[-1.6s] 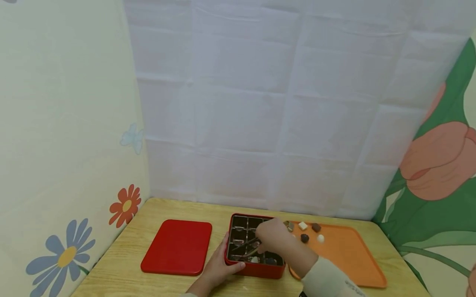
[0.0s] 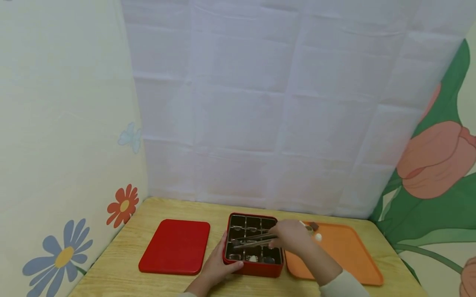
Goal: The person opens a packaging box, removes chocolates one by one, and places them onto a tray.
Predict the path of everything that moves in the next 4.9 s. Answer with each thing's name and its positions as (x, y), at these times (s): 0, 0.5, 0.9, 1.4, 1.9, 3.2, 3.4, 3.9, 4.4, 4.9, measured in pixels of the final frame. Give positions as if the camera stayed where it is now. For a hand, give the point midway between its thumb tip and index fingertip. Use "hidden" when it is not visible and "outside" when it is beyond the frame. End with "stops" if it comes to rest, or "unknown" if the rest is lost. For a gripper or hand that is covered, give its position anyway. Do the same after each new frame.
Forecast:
metal tongs: (266, 238) (283, 240) (300, 244) (316, 252) (321, 264) (323, 266) (324, 264) (318, 252) (305, 247) (295, 247)
dark triangular chocolate: (237, 244) (249, 237) (266, 236) (284, 236) (292, 247) (291, 252) stops
right hand: (261, 243) (275, 245) (291, 253) (306, 259) (313, 271) (317, 273) (318, 270) (310, 258) (297, 252) (288, 250)

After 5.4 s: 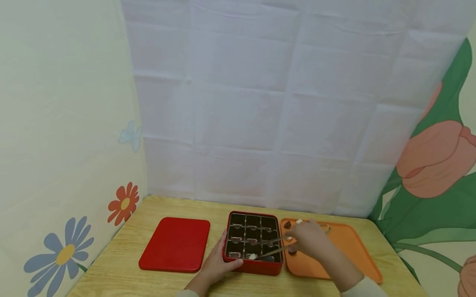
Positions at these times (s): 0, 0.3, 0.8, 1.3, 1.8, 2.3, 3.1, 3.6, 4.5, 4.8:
metal tongs: (283, 244) (279, 241) (268, 243) (264, 244) (267, 245) (279, 243) (287, 245) (299, 248) (334, 260) (339, 267)
white heart-shaped chocolate: (253, 257) (253, 257) (253, 257) (253, 257) (253, 254) (252, 252) (254, 245) (263, 238) (301, 243) (306, 249)
right hand: (279, 248) (276, 245) (271, 247) (267, 244) (270, 246) (276, 249) (281, 251) (291, 252) (326, 267) (332, 272)

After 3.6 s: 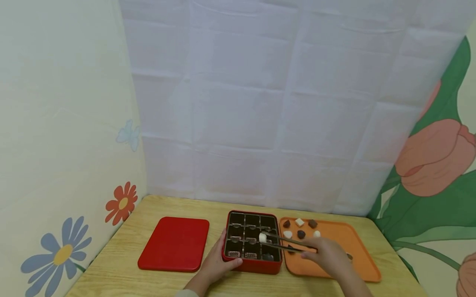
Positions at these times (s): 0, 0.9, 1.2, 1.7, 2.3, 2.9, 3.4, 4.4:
metal tongs: (299, 247) (334, 259) (339, 265) (338, 265) (337, 264) (336, 260) (325, 254) (304, 248)
white heart-shaped chocolate: (263, 238) (300, 242) (306, 248) stops
right hand: (290, 252) (326, 266) (331, 271) unknown

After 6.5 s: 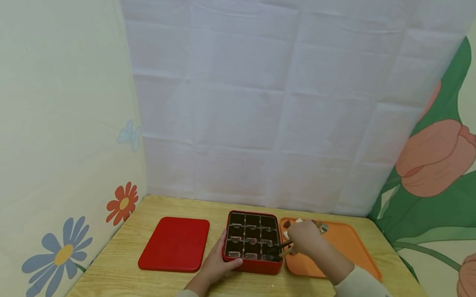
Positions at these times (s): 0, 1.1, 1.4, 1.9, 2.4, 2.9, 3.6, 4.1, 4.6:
metal tongs: (290, 246) (304, 243) (311, 243) (326, 247) (340, 259) (348, 266) (344, 266) (352, 262) hidden
dark square chocolate: (274, 251) (273, 246) (274, 239) (290, 235) (307, 240) (320, 246) stops
right hand: (288, 252) (296, 251) (300, 249) (315, 252) (330, 266) (339, 276) (338, 277) (348, 271) unknown

